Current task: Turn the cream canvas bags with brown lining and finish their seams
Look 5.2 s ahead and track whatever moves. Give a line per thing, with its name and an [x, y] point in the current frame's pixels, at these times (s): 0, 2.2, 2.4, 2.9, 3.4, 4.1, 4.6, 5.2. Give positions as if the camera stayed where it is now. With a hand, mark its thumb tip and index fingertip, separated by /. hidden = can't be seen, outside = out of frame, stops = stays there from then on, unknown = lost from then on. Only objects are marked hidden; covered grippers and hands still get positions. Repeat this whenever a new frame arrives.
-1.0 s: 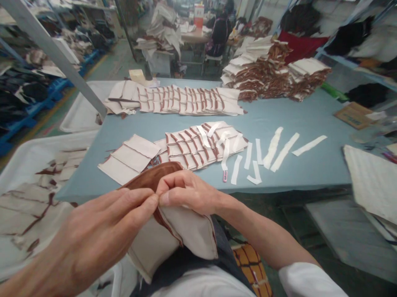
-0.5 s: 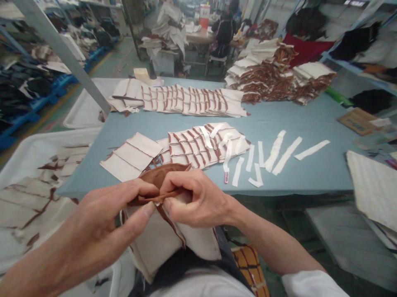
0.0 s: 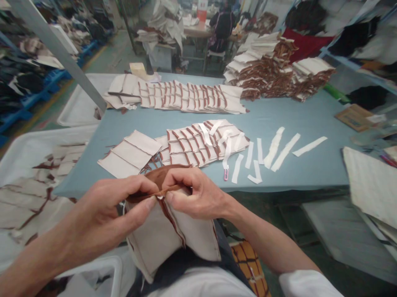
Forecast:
cream canvas bag with brown lining: [172, 227] [173, 226] [171, 227] [171, 224] [168, 223] [169, 222] [168, 221] [172, 216]
left hand: [152, 194]/[156, 205] [151, 190]/[150, 208] [145, 189]/[150, 199] [144, 195]/[155, 193] unknown
right hand: [168, 198]/[171, 199] [158, 199]/[171, 198] [154, 198]/[168, 198] [156, 195]/[164, 197] [160, 191]/[168, 193] [164, 191]/[166, 199] [161, 188]/[164, 192] [168, 200]/[169, 204]

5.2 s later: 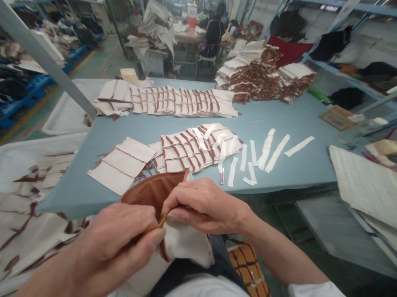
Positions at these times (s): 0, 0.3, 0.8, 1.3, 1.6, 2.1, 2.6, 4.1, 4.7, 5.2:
cream canvas bag with brown lining: [167, 235] [175, 230] [177, 215] [168, 218] [179, 222] [172, 224] [173, 228] [168, 248] [162, 256] [168, 244]
left hand: [157, 222]/[149, 251] [169, 235]/[171, 266] [155, 207]/[140, 236] [119, 200]/[125, 212] [145, 196]/[153, 192] [147, 187]/[157, 200] [144, 193]/[149, 211] [140, 222]/[144, 236] [144, 219]/[145, 234] [160, 232]/[157, 255]
right hand: [163, 218]/[164, 220] [166, 237]/[179, 219] [162, 213]/[181, 204] [185, 191]/[192, 190] [155, 207]/[172, 203] [157, 196]/[169, 195] [150, 214]/[160, 196] [153, 222]/[152, 222] [147, 215]/[158, 226] [177, 181]/[172, 185]

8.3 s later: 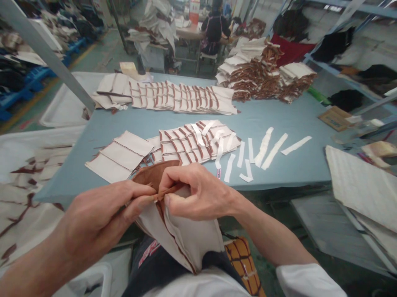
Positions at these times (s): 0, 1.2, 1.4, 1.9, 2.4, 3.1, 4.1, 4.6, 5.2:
cream canvas bag with brown lining: [178, 223] [174, 219] [175, 220] [174, 219] [159, 203] [166, 206] [163, 209] [167, 210] [175, 214]
right hand: [168, 201]/[168, 203] [170, 194]/[172, 197] [161, 185]/[175, 192] [178, 165]/[174, 177] [166, 184]/[178, 185] [160, 182]/[162, 181] [151, 187]/[156, 184] [156, 190]/[161, 186] [165, 182]/[169, 185]

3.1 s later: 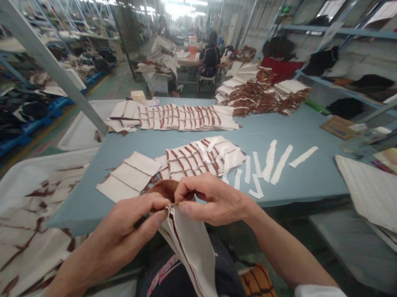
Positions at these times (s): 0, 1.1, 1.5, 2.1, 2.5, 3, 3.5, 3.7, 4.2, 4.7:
cream canvas bag with brown lining: [185, 237] [182, 240] [185, 241] [194, 245] [201, 247] [203, 248] [202, 253] [198, 256] [189, 261] [190, 269]
left hand: [165, 211]/[171, 220] [162, 207]/[158, 232] [165, 206]/[156, 232] [174, 206]/[163, 232] [176, 210]/[182, 211] [176, 215]/[190, 213] [169, 210]/[174, 225] [168, 217]/[171, 235] [166, 222]/[165, 237] [173, 231]/[165, 248]
right hand: [178, 211]/[180, 211] [170, 217]/[175, 214] [174, 219]/[179, 215] [182, 210]/[186, 214] [177, 219]/[188, 212] [180, 220]/[191, 216] [178, 217]/[184, 216] [173, 229]/[183, 222] [176, 232]/[188, 227] [177, 244]/[187, 237]

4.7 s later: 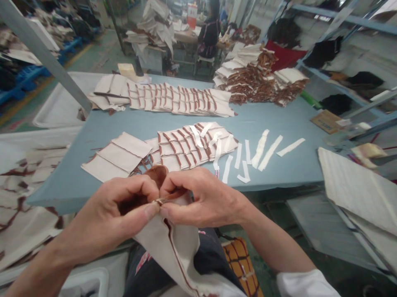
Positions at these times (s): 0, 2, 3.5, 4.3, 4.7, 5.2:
cream canvas bag with brown lining: [172, 234] [171, 226] [170, 217] [186, 222] [157, 213] [164, 210]
right hand: [160, 212]/[171, 206] [155, 195]/[159, 195] [171, 191]/[168, 193] [169, 177]/[181, 184] [193, 146]/[189, 171] [179, 144]/[185, 162]

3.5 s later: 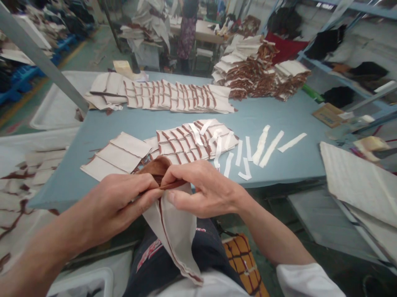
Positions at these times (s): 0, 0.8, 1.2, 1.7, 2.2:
cream canvas bag with brown lining: [171, 221] [187, 228] [156, 219] [164, 213] [165, 192]
left hand: [155, 190]/[150, 202] [148, 212]/[135, 252] [105, 177]/[96, 211] [136, 169]/[121, 196] [144, 180]/[138, 193]
right hand: [170, 194]/[167, 197] [167, 182]/[181, 186] [192, 148]/[189, 172] [178, 145]/[185, 162] [187, 127]/[193, 149]

